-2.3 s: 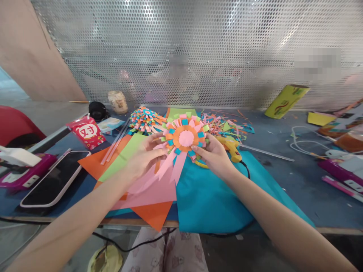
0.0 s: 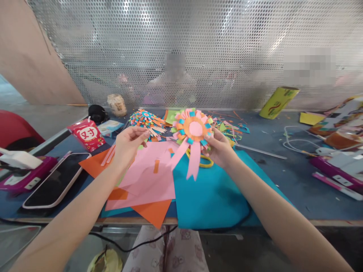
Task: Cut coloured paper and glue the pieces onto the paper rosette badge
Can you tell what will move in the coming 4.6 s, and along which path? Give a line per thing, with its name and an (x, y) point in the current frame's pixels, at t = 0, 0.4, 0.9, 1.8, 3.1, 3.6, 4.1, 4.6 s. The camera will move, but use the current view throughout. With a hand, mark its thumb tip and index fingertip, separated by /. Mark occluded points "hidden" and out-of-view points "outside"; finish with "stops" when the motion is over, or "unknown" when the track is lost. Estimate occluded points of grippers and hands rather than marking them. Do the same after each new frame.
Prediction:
multicoloured paper rosette badge with pink tails: (195, 130) (177, 157) stops
left hand: (151, 133)/(147, 131) (153, 137)/(148, 125) (175, 151)/(179, 145) (179, 157)/(182, 148) (174, 150)/(174, 145) (175, 152)/(180, 148) (175, 151)/(180, 147) (166, 143)/(169, 138)
right hand: (202, 136)/(204, 131) (184, 161)/(185, 150) (182, 160)/(178, 159) (186, 156)/(182, 158) (183, 157)/(177, 158) (188, 152)/(185, 154) (188, 156)/(180, 156) (186, 153)/(186, 155)

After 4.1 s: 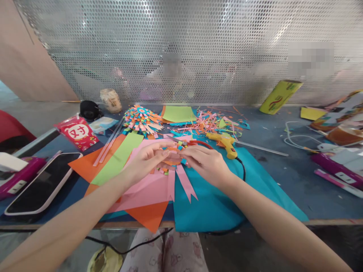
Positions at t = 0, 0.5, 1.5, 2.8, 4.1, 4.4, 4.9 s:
wide light green paper strip: (117, 159) (117, 159) (119, 161) (117, 163) (121, 157) (141, 150) (171, 156)
scissors with yellow and red handles: (195, 144) (195, 144) (195, 144) (201, 144) (194, 138) (194, 139) (207, 135)
left hand: (171, 150)/(177, 145) (161, 142)/(165, 136) (137, 149)/(125, 143) (131, 149)/(125, 148) (128, 151)/(124, 141) (144, 150)/(144, 138) (180, 170)/(183, 155)
right hand: (185, 155)/(177, 155) (184, 152)/(184, 153) (280, 246)/(277, 246) (215, 147)/(210, 140) (187, 149)/(198, 143) (180, 153)/(192, 145) (182, 151)/(193, 144)

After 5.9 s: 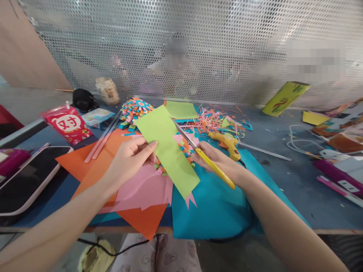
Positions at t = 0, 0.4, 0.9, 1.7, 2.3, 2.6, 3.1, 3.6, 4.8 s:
wide light green paper strip: (167, 150) (168, 150) (168, 150) (167, 151) (168, 152) (170, 155) (175, 160) (180, 166) (182, 170)
left hand: (158, 143)/(154, 156) (161, 145)/(158, 159) (163, 146)/(158, 160) (162, 145)/(159, 160) (162, 146)/(155, 158) (163, 147)/(156, 160) (166, 150)/(159, 163) (169, 153)/(163, 165) (172, 153)/(164, 165)

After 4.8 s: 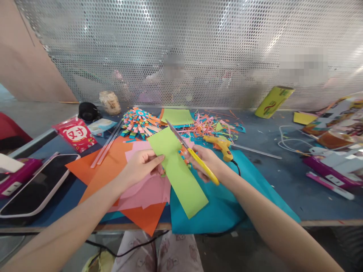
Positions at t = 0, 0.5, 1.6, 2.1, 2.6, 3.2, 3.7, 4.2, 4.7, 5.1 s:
wide light green paper strip: (178, 170) (159, 145) (165, 147) (170, 153) (168, 151) (170, 151) (170, 152) (170, 152) (172, 153) (173, 156)
scissors with yellow and red handles: (191, 152) (201, 140) (194, 149) (194, 152) stops
left hand: (168, 155)/(162, 167) (149, 140)/(141, 151) (157, 142)/(155, 146) (160, 146)/(158, 150) (160, 145)/(157, 152) (161, 146)/(158, 153) (161, 146)/(158, 153) (162, 147)/(156, 155) (163, 147)/(156, 158) (164, 149)/(159, 160)
right hand: (178, 154)/(190, 157) (196, 141)/(206, 142) (184, 152)/(193, 153) (183, 155)/(191, 154) (183, 155)/(191, 155) stops

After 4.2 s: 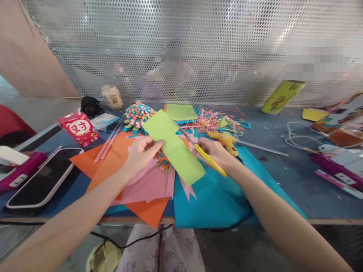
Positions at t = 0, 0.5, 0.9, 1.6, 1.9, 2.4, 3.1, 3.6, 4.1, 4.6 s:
wide light green paper strip: (174, 147) (176, 149) (177, 151) (179, 153) (179, 154) (180, 156) (182, 158) (177, 154) (171, 143) (165, 137)
scissors with yellow and red handles: (198, 147) (197, 148) (197, 148) (197, 148) (196, 147) (196, 147) (195, 148) (205, 137) (204, 140) (200, 145)
left hand: (165, 142)/(160, 150) (167, 143)/(160, 153) (168, 145)/(162, 155) (171, 147)/(165, 155) (171, 147)/(165, 156) (172, 150)/(167, 157) (173, 150)/(169, 157) (167, 144)/(162, 152) (161, 138)/(156, 147) (155, 136)/(151, 147)
right hand: (187, 150)/(199, 152) (187, 150)/(198, 152) (187, 149)/(198, 152) (187, 149)/(197, 153) (187, 149)/(201, 153) (186, 148)/(199, 154) (185, 147)/(196, 155) (202, 138)/(213, 139) (196, 143)/(205, 140) (191, 148)/(198, 149)

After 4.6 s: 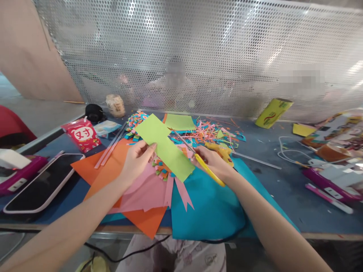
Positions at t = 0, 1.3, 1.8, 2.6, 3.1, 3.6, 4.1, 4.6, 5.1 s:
wide light green paper strip: (166, 147) (172, 156) (172, 157) (174, 159) (175, 163) (179, 170) (180, 172) (182, 182) (133, 170)
scissors with yellow and red handles: (197, 156) (194, 162) (194, 162) (193, 163) (193, 163) (192, 163) (191, 163) (190, 164) (195, 156)
left hand: (156, 146)/(152, 157) (165, 152)/(160, 161) (164, 153)/(161, 161) (165, 154)/(160, 165) (167, 157)/(162, 167) (171, 160)/(165, 169) (173, 160)/(163, 170) (173, 165)/(163, 173) (130, 159)/(122, 159)
right hand: (189, 159)/(195, 160) (185, 165)/(195, 167) (184, 164)/(195, 165) (184, 165)/(196, 167) (184, 166)/(195, 166) (183, 165)/(192, 166) (183, 165)/(194, 168) (181, 167)/(192, 170) (189, 158)/(198, 161)

